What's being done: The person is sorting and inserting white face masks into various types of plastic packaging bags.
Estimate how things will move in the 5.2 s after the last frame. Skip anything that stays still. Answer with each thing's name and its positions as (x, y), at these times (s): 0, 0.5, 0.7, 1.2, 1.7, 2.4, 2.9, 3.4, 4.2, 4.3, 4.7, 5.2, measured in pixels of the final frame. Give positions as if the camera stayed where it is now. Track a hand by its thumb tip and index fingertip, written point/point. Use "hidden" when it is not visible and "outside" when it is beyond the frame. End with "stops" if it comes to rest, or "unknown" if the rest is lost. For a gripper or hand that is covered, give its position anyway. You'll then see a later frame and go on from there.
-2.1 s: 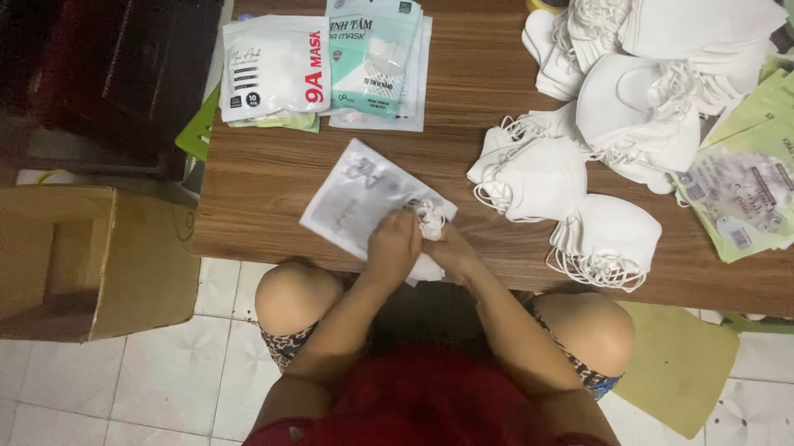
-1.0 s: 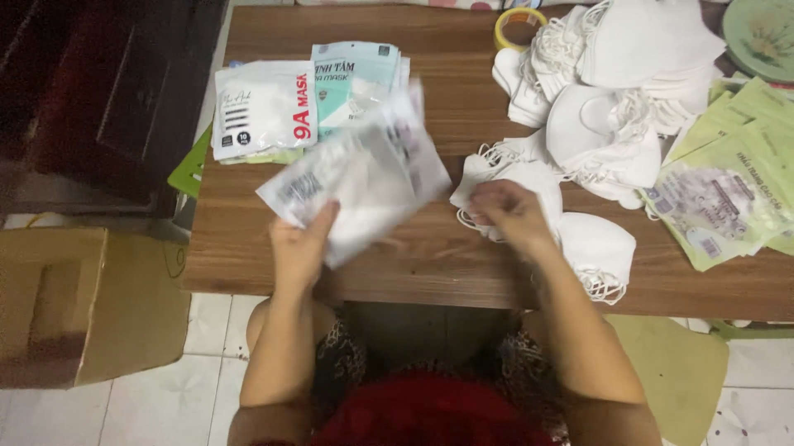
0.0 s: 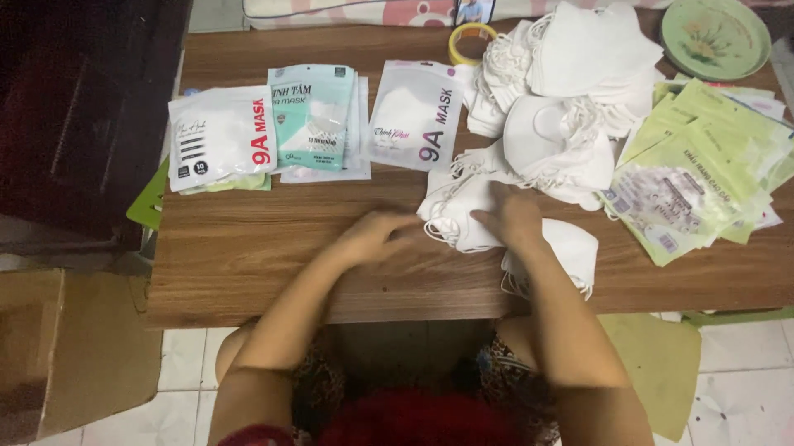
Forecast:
neat stack of white masks: hidden (453, 225) (430, 242) (384, 239) (381, 237) (397, 259) (374, 234) (364, 229) (361, 222) (365, 225) (397, 256) (376, 235)
white face mask: hidden hidden hidden (454, 219) (449, 223) (407, 261) hidden hidden hidden hidden hidden hidden
white face mask: hidden hidden hidden hidden hidden hidden (448, 218) (455, 222) (443, 228) (430, 248) (404, 257) hidden
left hand: (407, 240)/(420, 221) (370, 248)/(378, 229) (373, 244)/(377, 217) (357, 224)/(371, 221) (356, 220)/(365, 217) (372, 239)/(383, 238) (353, 228)/(362, 218) (337, 216)/(345, 212) (341, 215)/(349, 209) (349, 220)/(358, 213) (370, 237)/(378, 232) (358, 229)/(365, 219)
right hand: (477, 214)/(493, 187) (459, 230)/(461, 208) (432, 230)/(434, 222) (456, 218)/(464, 194) (460, 210)/(463, 201) (409, 242)/(412, 237) (451, 206)/(453, 201) (462, 220)/(468, 200) (455, 212)/(454, 205) (441, 225)/(439, 218) (409, 237)/(409, 232) (437, 215)/(439, 209)

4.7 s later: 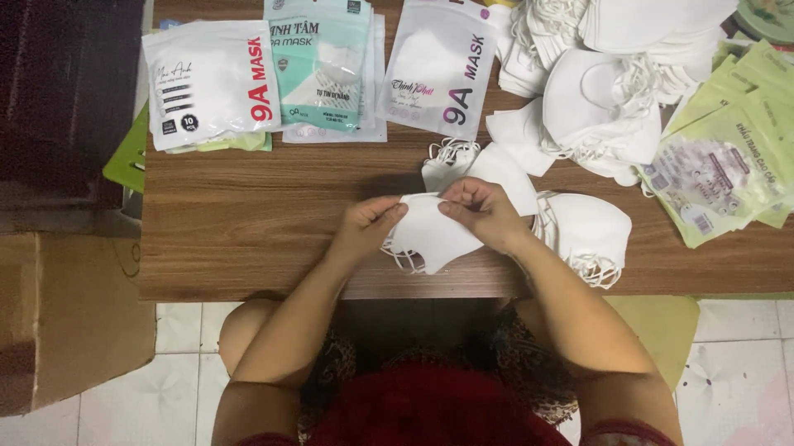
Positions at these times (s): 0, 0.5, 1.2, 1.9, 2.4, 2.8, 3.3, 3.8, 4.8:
neat stack of white masks: (428, 230) (406, 208) (398, 201) (429, 234) (430, 234) (390, 193) (389, 194) (415, 222) (339, 174)
white face mask: hidden (478, 196) (483, 192) (438, 236) (436, 237) hidden hidden hidden hidden
white face mask: hidden hidden hidden hidden (503, 176) (494, 181) (495, 169) (434, 225) hidden
left hand: (399, 209)/(407, 203) (387, 201)/(394, 189) (371, 188)/(379, 180) (402, 212)/(409, 205) (411, 220)/(414, 207) (359, 185)/(362, 173) (359, 186)/(363, 176) (390, 202)/(392, 195) (297, 170)/(295, 159)
right hand: (442, 209)/(442, 204) (472, 185)/(473, 178) (497, 178)/(501, 164) (437, 215)/(438, 209) (434, 214)/(436, 208) (506, 185)/(523, 159) (523, 159)/(529, 146) (449, 206)/(451, 203) (401, 89)/(433, 60)

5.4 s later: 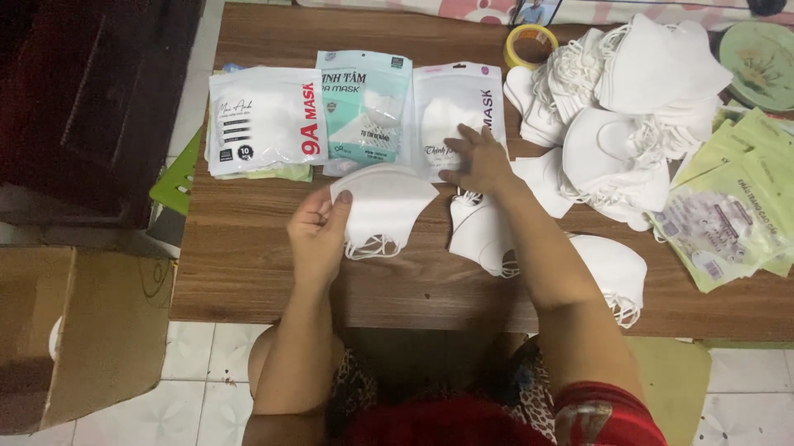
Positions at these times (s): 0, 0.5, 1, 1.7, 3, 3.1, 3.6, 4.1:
neat stack of white masks: (382, 206) (438, 259) (430, 264) (409, 233) (376, 209) (373, 208) (370, 205) (407, 229)
loose pile of white masks: (479, 230) (479, 230) (479, 230) (486, 235) (482, 239) (490, 240) (493, 220) (515, 246)
left hand: (345, 195)/(342, 186) (421, 233)/(421, 224) (410, 250)/(421, 244) (388, 227)/(393, 215) (358, 205)/(363, 200) (354, 203)/(359, 200) (352, 203)/(356, 198) (392, 217)/(396, 215)
right hand: (442, 176)/(447, 142) (472, 255)/(446, 224) (471, 242)/(469, 231) (478, 247)/(475, 213) (493, 233)/(497, 204) (508, 237)/(506, 230) (455, 249)/(443, 246) (527, 215)/(533, 199)

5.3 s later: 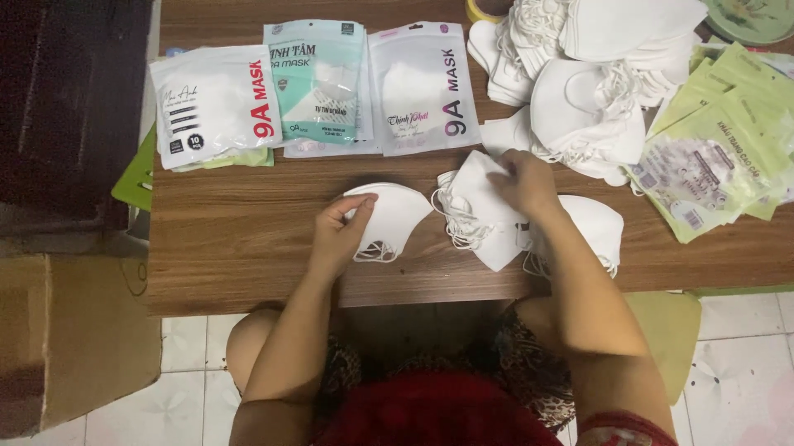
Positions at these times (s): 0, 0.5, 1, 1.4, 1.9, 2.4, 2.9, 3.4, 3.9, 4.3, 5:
neat stack of white masks: (388, 217) (383, 219) (399, 225) (394, 220) (393, 220) (393, 219) (382, 212) (401, 236) (418, 246) (398, 228) (390, 217)
white face mask: (484, 190) (431, 232) hidden hidden hidden hidden hidden hidden hidden hidden hidden
white face mask: hidden hidden hidden (482, 192) (479, 194) (478, 194) (476, 215) (435, 244) (428, 250) hidden hidden
left hand: (372, 203)/(375, 198) (388, 210)/(387, 204) (385, 211)/(389, 211) (373, 205)/(378, 207) (371, 204)/(375, 205) (371, 204)/(376, 207) (366, 201)/(373, 203) (391, 216)/(396, 216) (400, 221)/(404, 222) (383, 215)/(387, 215) (364, 203)/(369, 203)
right hand: (493, 181)/(501, 165) (433, 215)/(432, 210) (451, 198)/(452, 185) (486, 191)/(504, 161) (493, 175)/(494, 163) (493, 179)/(490, 164) (479, 184)/(481, 179) (430, 218)/(431, 214) (421, 223)/(422, 220) (463, 186)/(464, 180) (494, 180)/(497, 167)

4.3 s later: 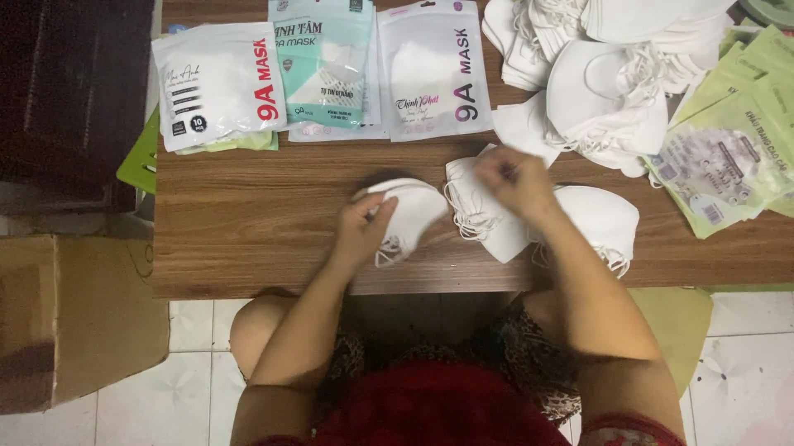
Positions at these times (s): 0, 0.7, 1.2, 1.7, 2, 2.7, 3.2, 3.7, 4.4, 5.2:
neat stack of white masks: (407, 214) (399, 202) (398, 207) (428, 226) (388, 190) (400, 200) (400, 199) (390, 197) (415, 220) (397, 201)
white face mask: hidden (492, 183) (447, 222) (436, 231) hidden hidden hidden hidden hidden hidden
white face mask: hidden hidden hidden hidden hidden (483, 187) (485, 187) (478, 192) (426, 225) hidden
left hand: (392, 200)/(396, 200) (373, 187)/(378, 187) (392, 194)/(396, 195) (409, 205)/(410, 203) (364, 181)/(369, 179) (370, 185)/(371, 182) (371, 184)/(372, 183) (373, 185)/(374, 182) (404, 204)/(404, 199) (374, 186)/(375, 183)
right hand: (476, 172)/(478, 165) (508, 166)/(513, 152) (449, 200)/(449, 191) (435, 207)/(435, 205) (510, 168)/(508, 154) (489, 190)/(497, 158) (495, 191)/(502, 171) (483, 187)/(489, 177) (431, 209)/(434, 205) (488, 190)/(500, 158)

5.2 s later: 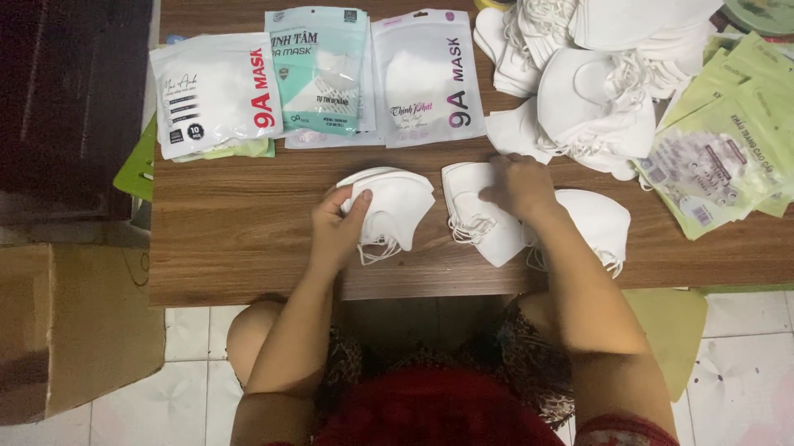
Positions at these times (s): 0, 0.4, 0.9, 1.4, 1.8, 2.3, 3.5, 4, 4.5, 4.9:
white face mask: hidden hidden hidden (475, 192) (481, 191) (483, 175) hidden hidden hidden hidden
white face mask: hidden hidden hidden hidden hidden hidden (475, 196) (472, 195) (506, 192) (422, 226)
left hand: (368, 193)/(369, 190) (369, 194)/(370, 191) (371, 195)/(371, 194) (372, 194)/(371, 192) (370, 193)/(371, 191) (366, 190)/(366, 188) (369, 193)/(371, 191) (367, 191)/(368, 190) (367, 192)/(369, 192) (386, 201)/(388, 199)
right hand: (481, 195)/(493, 163) (484, 194)/(493, 152) (490, 191)/(495, 153) (493, 191)/(495, 161) (501, 173)/(496, 162) (508, 160)/(504, 152) (479, 185)/(487, 178) (483, 186)/(490, 180) (524, 173)/(531, 168) (436, 206)/(440, 199)

